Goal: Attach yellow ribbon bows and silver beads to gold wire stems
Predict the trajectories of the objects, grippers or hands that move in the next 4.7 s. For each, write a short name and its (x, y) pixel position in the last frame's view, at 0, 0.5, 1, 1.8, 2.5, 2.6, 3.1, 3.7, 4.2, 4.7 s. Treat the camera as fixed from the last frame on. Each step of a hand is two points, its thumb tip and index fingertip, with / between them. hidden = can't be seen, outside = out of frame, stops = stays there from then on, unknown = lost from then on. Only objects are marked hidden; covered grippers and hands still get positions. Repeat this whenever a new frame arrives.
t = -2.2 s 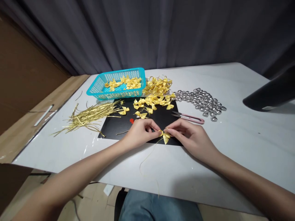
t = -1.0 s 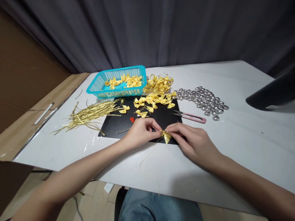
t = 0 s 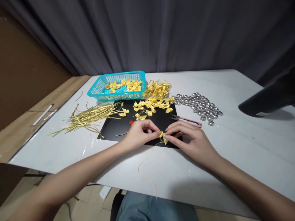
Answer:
yellow ribbon bow: (164, 138) (167, 135) (167, 134) (168, 138) (174, 144) (174, 145) (176, 149) (177, 154) (176, 157) (171, 146)
needle with thin gold thread: (143, 162) (141, 165) (140, 166) (140, 167) (179, 133) (189, 126) (205, 121) (215, 122) (215, 122) (203, 131)
left hand: (163, 133)/(159, 134) (162, 134)/(161, 136) (161, 134)/(161, 137) (164, 138)/(167, 137) (168, 142)/(168, 142) (168, 143)/(168, 143) (169, 145)/(169, 146) (169, 150)/(170, 150) (169, 155)/(170, 158) (159, 142)/(166, 145)
right hand: (166, 135)/(167, 139) (165, 139)/(173, 142) (167, 137)/(175, 142) (168, 132)/(168, 134) (215, 96)/(217, 100) (226, 91)/(231, 96) (261, 88)/(268, 88) (272, 87)/(278, 86) (269, 85)/(277, 85) (238, 90)/(240, 90)

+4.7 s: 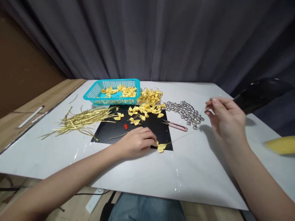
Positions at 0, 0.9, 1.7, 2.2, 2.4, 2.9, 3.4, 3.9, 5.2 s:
yellow ribbon bow: (160, 147) (160, 147) (159, 147) (160, 147) (160, 147) (160, 147) (159, 146) (159, 146) (165, 159)
small silver bead: hidden hidden hidden (161, 129) (158, 130) (157, 131) (159, 136) (161, 141) (174, 149)
needle with thin gold thread: (187, 133) (166, 142) (164, 137) (161, 139) (161, 139) (161, 139) (162, 140) (167, 135) (189, 136)
left hand: (151, 144)/(157, 146) (159, 139)/(158, 142) (156, 137)/(154, 139) (154, 142)/(155, 143) (153, 142)/(155, 144) (153, 141)/(155, 143) (157, 137)/(156, 139) (156, 143)/(157, 143) (160, 158)/(164, 160)
right hand: (209, 101)/(212, 101) (162, 134)/(162, 137) (175, 121)/(177, 119) (162, 128)/(161, 125) (161, 130)/(160, 127) (159, 132)/(159, 130) (160, 132)/(159, 130) (178, 117)/(178, 117) (205, 109)/(211, 104)

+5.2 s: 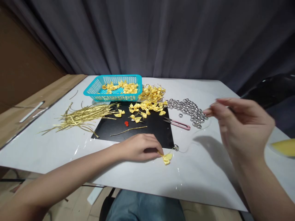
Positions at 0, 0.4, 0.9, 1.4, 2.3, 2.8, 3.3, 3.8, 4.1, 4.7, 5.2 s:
yellow ribbon bow: (166, 158) (164, 158) (164, 159) (163, 159) (162, 159) (162, 157) (165, 143) (164, 138) (163, 138) (159, 136) (161, 141)
needle with thin gold thread: (194, 135) hidden hidden hidden (169, 137) hidden hidden hidden hidden hidden hidden
left hand: (162, 156)/(165, 159) (160, 158)/(162, 157) (159, 156)/(160, 158) (159, 159)/(161, 157) (159, 158)/(159, 156) (159, 164)/(160, 154) (159, 142)/(158, 143) (160, 136)/(157, 140) (159, 136)/(156, 140) (157, 133)/(154, 136) (159, 140)/(160, 138)
right hand: (213, 106)/(220, 101) (172, 148)/(170, 152) (168, 153)/(168, 161) (168, 153)/(168, 160) (166, 153)/(164, 159) (165, 152)/(167, 159) (166, 142)/(167, 146) (163, 136)/(165, 138) (164, 134)/(166, 136) (162, 133)/(160, 135) (161, 135)/(160, 137)

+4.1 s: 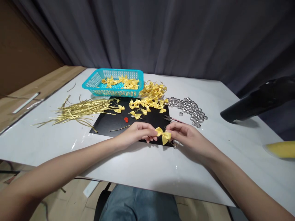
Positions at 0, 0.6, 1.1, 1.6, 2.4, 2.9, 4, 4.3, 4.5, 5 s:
yellow ribbon bow: (163, 135) (160, 133) (161, 138) (160, 139) (153, 119) (131, 87) (115, 80) (115, 80) (114, 79) (101, 93)
small silver bead: (175, 145) hidden hidden hidden (150, 135) (163, 129) (168, 126) stops
needle with thin gold thread: hidden hidden hidden hidden (153, 136) (154, 116) (154, 113) (154, 113) (153, 113) (142, 114)
left hand: (160, 133)/(156, 137) (158, 130)/(154, 133) (160, 137)/(160, 135) (163, 142)/(161, 137) (153, 118)/(151, 117) (129, 93)/(129, 93) (114, 83)/(114, 81) (113, 84)/(114, 82) (113, 83)/(112, 82) (110, 85)/(105, 92)
right hand: (165, 132)/(166, 133) (164, 130)/(160, 132) (162, 132)/(160, 134) (160, 131)/(159, 133) (152, 145)/(150, 134) (163, 130)/(162, 131) (170, 126)/(167, 127) (170, 127)/(169, 127) (170, 126)/(169, 127) (171, 124)/(169, 125)

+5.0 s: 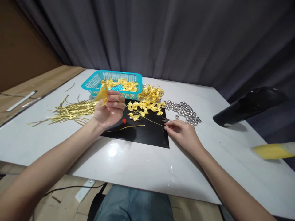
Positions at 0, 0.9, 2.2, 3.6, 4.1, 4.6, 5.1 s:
yellow ribbon bow: (102, 95) (142, 138) (143, 112) (151, 126) (152, 130) stops
needle with thin gold thread: (141, 115) (155, 128) (179, 114) (179, 124) (170, 127) (174, 129) (175, 130)
left hand: (111, 88)/(106, 94) (141, 131)/(138, 132) (142, 112)/(140, 108) (149, 122)/(150, 119) (150, 125)/(152, 124) (151, 129)/(151, 125) (151, 130)/(150, 125)
right hand: (167, 127)/(165, 127) (141, 164)/(134, 150) (200, 110)/(199, 109) (198, 106)/(197, 105) (187, 111)/(183, 110) (179, 116)/(175, 114) (176, 118)/(173, 117)

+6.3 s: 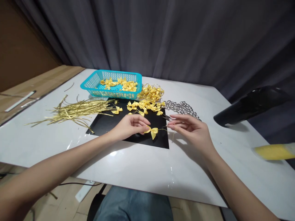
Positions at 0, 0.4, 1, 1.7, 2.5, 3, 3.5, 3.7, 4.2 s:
yellow ribbon bow: (153, 131) (153, 132) (153, 132) (153, 132) (155, 141) (157, 147) stops
needle with thin gold thread: (171, 133) (170, 132) (169, 132) (166, 133) (161, 134) (158, 138) (156, 138) stops
left hand: (151, 130)/(149, 125) (151, 130)/(149, 126) (151, 130)/(149, 125) (151, 130)/(149, 126) (154, 139)/(152, 136) (151, 148)/(150, 153) (150, 146)/(149, 150) stops
right hand: (170, 125)/(171, 117) (171, 125)/(172, 116) (172, 126)/(174, 117) (172, 124)/(168, 122) (162, 128)/(163, 122) (159, 134)/(158, 128) (155, 138)/(154, 134) stops

